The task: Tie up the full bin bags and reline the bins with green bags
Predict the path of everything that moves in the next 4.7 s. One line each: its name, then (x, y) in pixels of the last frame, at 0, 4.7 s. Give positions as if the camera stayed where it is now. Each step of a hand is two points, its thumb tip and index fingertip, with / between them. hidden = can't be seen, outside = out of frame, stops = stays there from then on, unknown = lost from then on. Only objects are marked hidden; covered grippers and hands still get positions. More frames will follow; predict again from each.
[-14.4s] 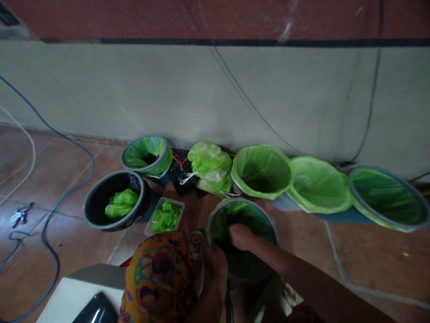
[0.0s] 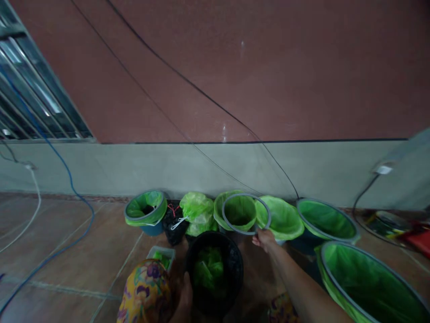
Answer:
right hand: (256, 228)/(256, 231) (232, 239)/(232, 241)

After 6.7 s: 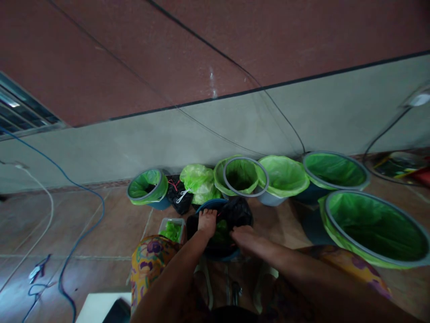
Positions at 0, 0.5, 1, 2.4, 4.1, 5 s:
right hand: (238, 245)/(234, 241) (234, 229)/(233, 232) (227, 217)/(224, 221) (224, 214)/(223, 218) (218, 204)/(218, 207) (219, 200)/(218, 204)

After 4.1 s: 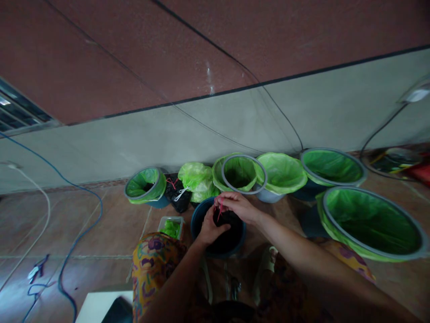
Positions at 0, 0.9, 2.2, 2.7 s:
right hand: (217, 202)/(216, 206) (218, 199)/(217, 203) (232, 240)/(241, 238) (218, 199)/(221, 208)

